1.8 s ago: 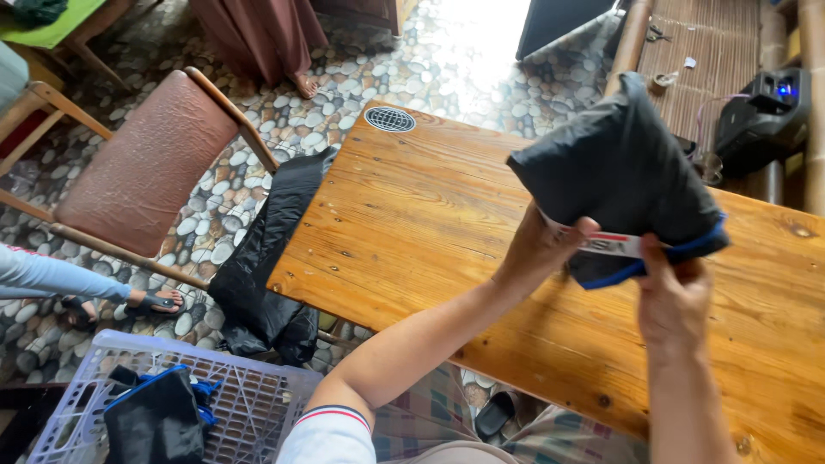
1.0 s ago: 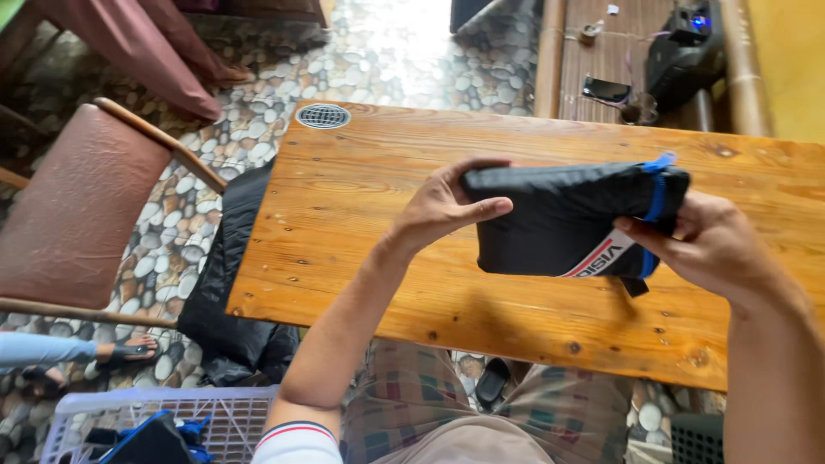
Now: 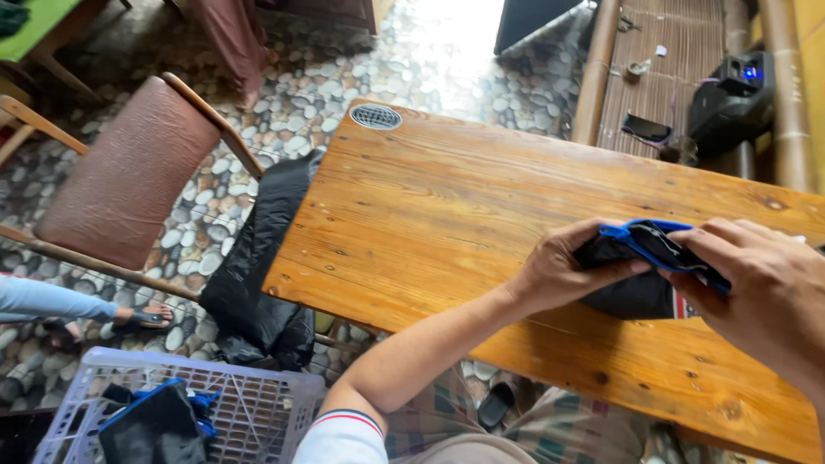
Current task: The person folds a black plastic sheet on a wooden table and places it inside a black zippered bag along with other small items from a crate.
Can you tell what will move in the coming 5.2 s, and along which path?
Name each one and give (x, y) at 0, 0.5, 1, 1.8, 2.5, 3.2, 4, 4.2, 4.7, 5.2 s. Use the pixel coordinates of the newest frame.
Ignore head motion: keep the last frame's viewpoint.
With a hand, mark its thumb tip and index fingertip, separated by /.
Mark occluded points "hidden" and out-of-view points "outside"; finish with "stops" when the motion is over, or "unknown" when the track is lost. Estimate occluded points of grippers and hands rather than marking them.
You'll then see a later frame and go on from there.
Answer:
black pouch with blue zipper: (641, 273) (628, 273) (631, 276) (627, 275) (632, 275) (629, 273) (627, 270) (630, 266) (627, 268) (618, 267)
folded black plastic sheet: (663, 246) (636, 247) (621, 243) (634, 243) (635, 242) (634, 245) hidden hidden hidden hidden
left hand: (639, 274)/(634, 252) (624, 272)/(623, 243) (617, 277)/(610, 211) (616, 236)/(615, 234) (624, 271)/(617, 236) (623, 264)/(622, 239) (624, 251)/(620, 247) (630, 244)/(624, 239) (619, 248)/(608, 244) (615, 253)/(608, 237)
right hand: (671, 276)/(667, 245) (654, 287)/(645, 248) (654, 264)/(652, 257) (654, 269)/(653, 253) (660, 259)/(659, 265) (633, 284)/(642, 265) (646, 260)/(655, 265) (647, 255)/(658, 253) (638, 262)/(646, 250) (624, 267)/(641, 259)

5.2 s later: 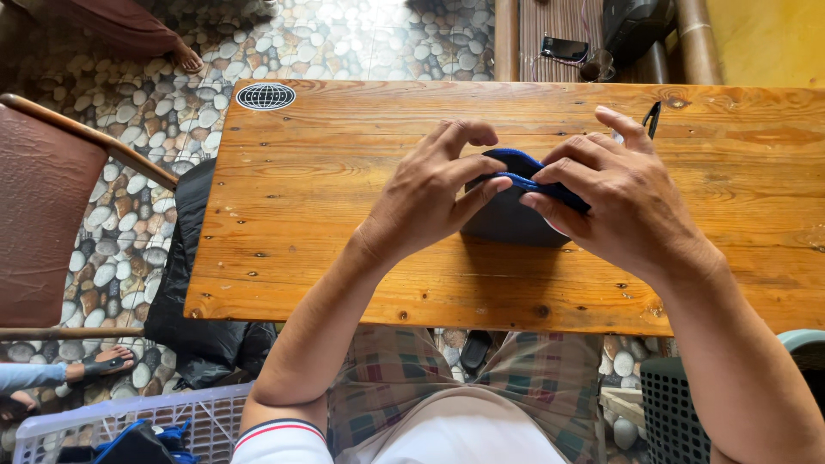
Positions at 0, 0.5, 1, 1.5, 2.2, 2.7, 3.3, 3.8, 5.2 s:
black pouch with blue zipper: (518, 205) (518, 203) (514, 200) (513, 201) (513, 203) (514, 208) (532, 186) (540, 184) (504, 199)
left hand: (508, 193)/(503, 176) (510, 188)/(490, 178) (509, 179)/(494, 175) (507, 181)/(501, 165) (500, 184)/(492, 180) (500, 191)/(497, 166) (494, 234)/(492, 175) (494, 222)/(482, 211) (489, 188)/(490, 174)
right hand: (525, 204)/(540, 191) (526, 203)/(540, 192) (528, 187)/(547, 180) (528, 185)/(547, 182) (521, 197)/(532, 108) (522, 196)/(529, 173) (558, 168)/(561, 148) (574, 156)/(580, 145) (540, 217)/(548, 187)

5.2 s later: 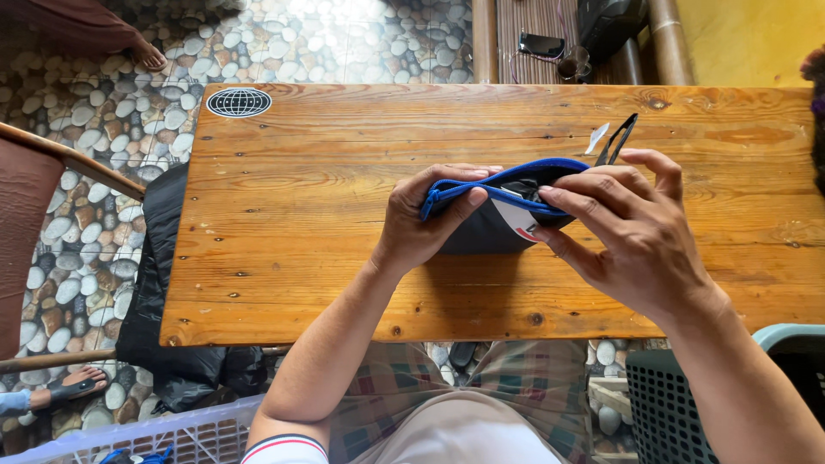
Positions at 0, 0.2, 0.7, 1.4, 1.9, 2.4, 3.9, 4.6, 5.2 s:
black pouch with blue zipper: (500, 214) (502, 215) (503, 217) (503, 217) (510, 226) (502, 228) (504, 230) (525, 220) (520, 218)
left hand: (485, 203)/(486, 189) (485, 202)/(488, 191) (486, 207)/(488, 200) (483, 209)/(486, 202) (492, 224)/(494, 213) (490, 218)/(492, 211) (508, 209)/(497, 208) (524, 216)/(503, 209) (523, 211)/(502, 206)
right hand: (536, 231)/(545, 201) (531, 230)/(539, 216) (547, 241)/(542, 218) (545, 221)/(555, 217) (565, 196)/(566, 192) (521, 224)/(533, 205) (526, 220)/(538, 203) (556, 239)/(567, 205) (555, 229)/(565, 208)

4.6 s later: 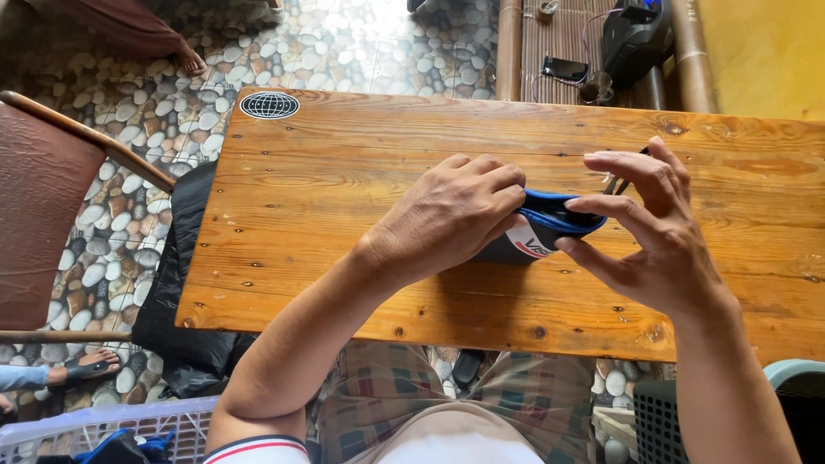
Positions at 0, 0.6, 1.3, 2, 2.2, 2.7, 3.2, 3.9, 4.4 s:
black pouch with blue zipper: (531, 228) (527, 226) (532, 230) (532, 233) (535, 233) (530, 232) (517, 231) (501, 236) (497, 229)
left hand: (530, 224)/(510, 216) (528, 219)/(509, 213) (533, 219)/(515, 214) (534, 215)/(528, 207) (534, 216)/(522, 211) (533, 215)/(523, 208) (530, 225)/(521, 183) (514, 221)/(502, 203) (489, 222)/(470, 198)
right hand: (562, 249)/(573, 216) (561, 240)/(572, 220) (553, 232)/(566, 227) (562, 230)/(580, 233) (565, 232)/(577, 218) (563, 222)/(571, 215) (546, 218)/(550, 213) (520, 216)/(522, 210) (521, 210)/(523, 210)

